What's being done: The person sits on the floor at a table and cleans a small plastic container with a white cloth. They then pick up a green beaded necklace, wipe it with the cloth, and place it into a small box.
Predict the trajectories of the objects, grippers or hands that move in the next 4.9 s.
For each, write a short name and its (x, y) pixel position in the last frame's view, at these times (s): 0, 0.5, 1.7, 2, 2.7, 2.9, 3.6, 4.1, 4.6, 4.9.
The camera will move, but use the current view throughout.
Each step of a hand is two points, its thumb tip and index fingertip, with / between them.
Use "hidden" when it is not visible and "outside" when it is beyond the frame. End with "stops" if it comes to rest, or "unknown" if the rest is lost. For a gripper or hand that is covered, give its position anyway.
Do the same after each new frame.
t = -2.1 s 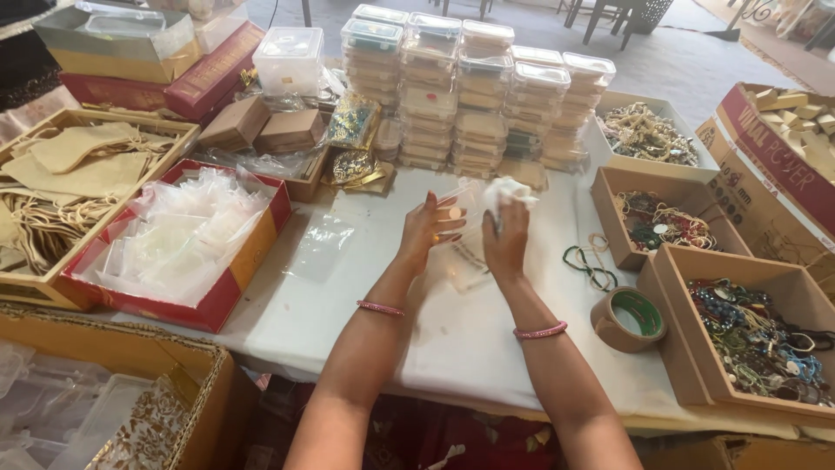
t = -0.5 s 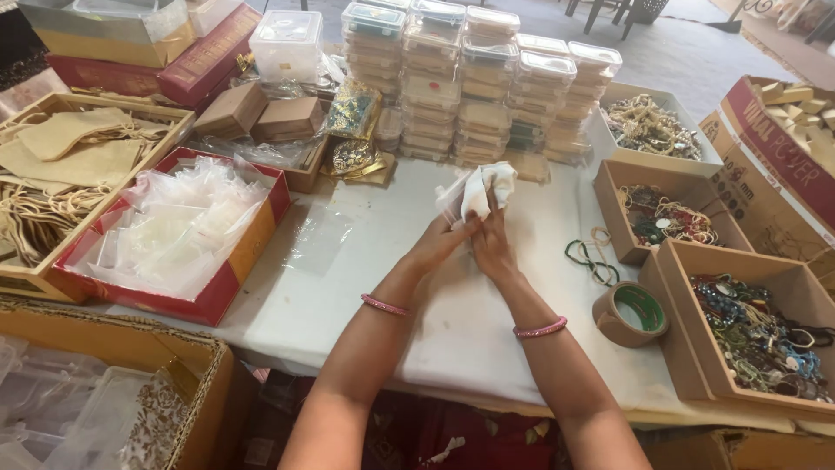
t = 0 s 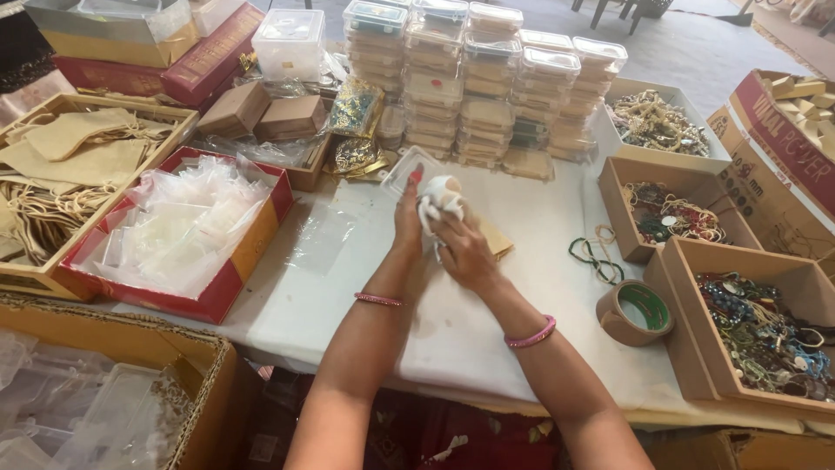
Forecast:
small clear hinged plastic container with red dot: (417, 187) (429, 182) (442, 192) (432, 190) (421, 189) (420, 184) (468, 198) (408, 182) (474, 203) (443, 191)
white cloth: (442, 202) (459, 196) (481, 206) (476, 208) (459, 193) (457, 195) (496, 216) (444, 215) (509, 182) (473, 177)
left hand: (410, 176)/(423, 164) (450, 193)/(430, 163) (452, 217)/(456, 182) (446, 211)/(441, 170) (427, 185)/(452, 177) (422, 182)/(446, 171) (462, 201)/(487, 193) (407, 183)/(433, 174) (472, 211)/(483, 188) (440, 196)/(468, 184)
right hand: (443, 244)/(429, 217) (454, 235)/(448, 212) (482, 203)/(487, 194) (474, 213)/(476, 194) (447, 232)/(441, 217) (447, 234)/(438, 220) (512, 196)/(502, 182) (428, 240)/(442, 202) (477, 207)/(500, 173) (442, 233)/(443, 201)

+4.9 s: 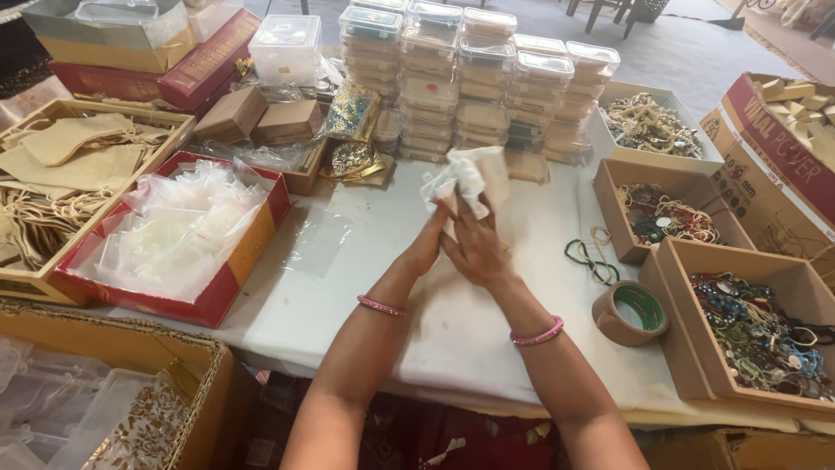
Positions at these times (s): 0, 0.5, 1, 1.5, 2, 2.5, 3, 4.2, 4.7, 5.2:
small clear hinged plastic container with red dot: (441, 193) (452, 189) (442, 185) (447, 183) (464, 201) (436, 185) (454, 187) stops
white cloth: (471, 179) (484, 192) (475, 199) (476, 197) (502, 191) (468, 197) (486, 215) (481, 202) stops
left hand: (438, 198)/(466, 186) (445, 202)/(464, 174) (429, 195)/(451, 178) (435, 194)/(463, 189) (455, 208)/(479, 196) (421, 189)/(444, 168) (456, 208)/(434, 182) (429, 190)/(458, 189) stops
right hand: (441, 235)/(441, 203) (458, 216)/(475, 195) (457, 223)/(458, 203) (453, 223)/(460, 192) (477, 209)/(498, 175) (446, 231)/(445, 210) (471, 212)/(481, 199) (438, 232)/(441, 203) (446, 228)/(456, 194) (447, 234)/(445, 197)

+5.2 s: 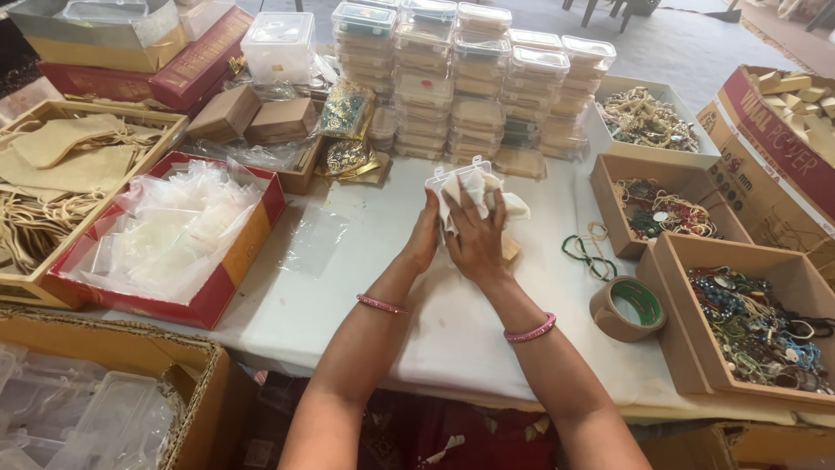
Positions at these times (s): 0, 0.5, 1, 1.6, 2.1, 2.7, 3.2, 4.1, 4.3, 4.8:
small clear hinged plastic container with red dot: (454, 184) (455, 191) (458, 199) (453, 194) (452, 196) (452, 197) (453, 187) (458, 204) (459, 189) (453, 213)
white cloth: (484, 196) (479, 197) (495, 190) (486, 195) (489, 194) (491, 196) (467, 206) (495, 185) (461, 207) (483, 190)
right hand: (448, 230)/(445, 192) (450, 232)/(450, 198) (469, 217)/(475, 180) (451, 233)/(450, 194) (460, 230)/(459, 189) (460, 227)/(461, 188) (451, 239)/(441, 212) (473, 214)/(474, 182) (453, 234)/(445, 202) (469, 223)/(465, 191)

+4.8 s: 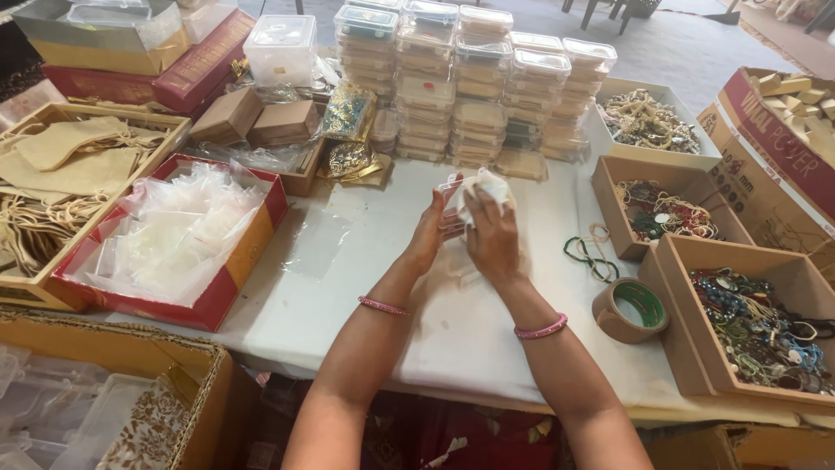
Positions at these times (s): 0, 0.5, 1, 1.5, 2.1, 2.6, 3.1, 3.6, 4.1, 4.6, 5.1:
small clear hinged plastic container with red dot: (455, 214) (457, 225) (457, 232) (464, 229) (464, 225) (468, 233) (467, 231) (466, 231) (464, 222) (440, 216) (438, 208)
white cloth: (485, 191) (486, 192) (488, 195) (495, 196) (478, 207) (502, 194) (494, 226) (486, 209) (465, 221) (476, 219) (460, 232)
left hand: (432, 190)/(459, 179) (432, 190)/(457, 180) (435, 195)/(458, 185) (442, 195)/(468, 183) (438, 193)/(474, 193) (447, 196)/(471, 193) (443, 197)/(470, 193) (443, 194)/(471, 192) (431, 191)/(467, 192) (399, 185)/(429, 172) (415, 182)/(427, 180)
right hand: (471, 224)/(467, 192) (474, 223)/(469, 189) (476, 225)/(468, 193) (482, 225)/(475, 193) (472, 240)/(460, 238) (493, 219)/(484, 195) (477, 234)/(483, 227) (483, 214)/(487, 195) (474, 237)/(456, 228) (464, 231)/(460, 213) (433, 257)/(436, 228)

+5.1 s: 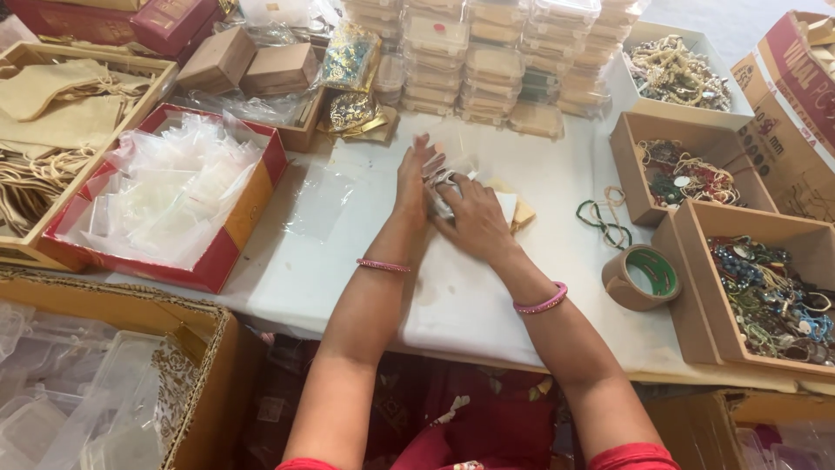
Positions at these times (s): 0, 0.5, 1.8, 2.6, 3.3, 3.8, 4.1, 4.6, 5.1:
small clear hinged plastic container with red dot: (441, 167) (456, 154) (453, 147) (463, 158) (445, 154) (447, 152) (439, 145) (464, 155) (448, 145)
white cloth: (465, 193) (465, 186) (475, 180) (461, 192) (447, 205) (455, 188) (453, 181) (472, 195) (460, 179)
left hand: (418, 138)/(431, 137) (459, 161)/(469, 151) (442, 153)/(457, 143) (452, 161)/(470, 159) (434, 151)/(458, 157) (437, 147)/(464, 155) (436, 148)/(458, 149) (463, 172)/(467, 152) (446, 153)/(463, 148)
right hand: (435, 220)/(439, 189) (446, 217)/(470, 164) (456, 197)/(461, 174) (456, 206)/(473, 188) (448, 214)/(435, 187) (459, 204)/(467, 172) (449, 213)/(446, 178) (455, 196)/(460, 171) (465, 193)/(464, 168)

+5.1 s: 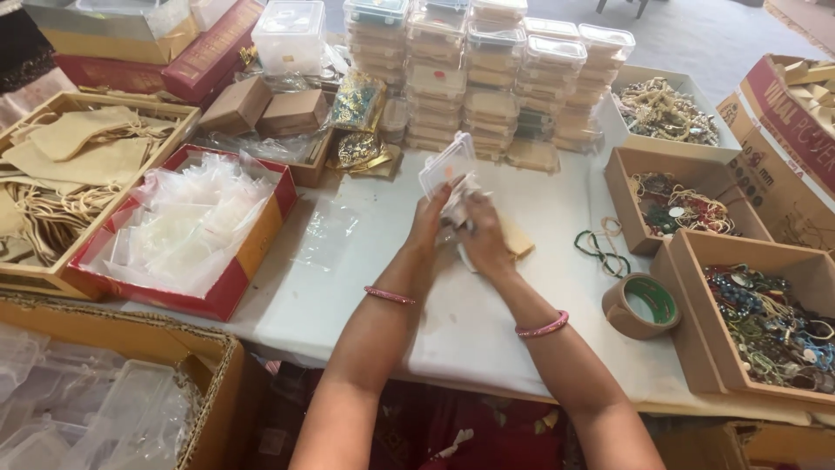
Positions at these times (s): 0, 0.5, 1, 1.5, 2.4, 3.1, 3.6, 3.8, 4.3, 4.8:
small clear hinged plastic container with red dot: (447, 178) (453, 181) (435, 172) (436, 176) (453, 183) (456, 176) (462, 183) (464, 192) (455, 194) (462, 205)
white cloth: (459, 209) (466, 223) (470, 224) (447, 218) (458, 230) (479, 184) (486, 180) (500, 177) (471, 198) (495, 215)
left hand: (446, 184)/(462, 180) (456, 198)/(466, 183) (436, 182)/(451, 169) (426, 176)/(458, 178) (453, 198)/(456, 177) (444, 189)/(470, 173) (442, 183)/(474, 185) (441, 185)/(468, 178) (415, 174)/(459, 167) (441, 180)/(443, 169)
right hand: (464, 222)/(463, 199) (458, 221)/(467, 190) (470, 218)/(457, 207) (455, 241)/(442, 230) (453, 227)/(450, 213) (457, 217)/(462, 188) (454, 214)/(460, 182) (469, 202)/(481, 175) (446, 226)/(448, 215) (488, 201)/(492, 192)

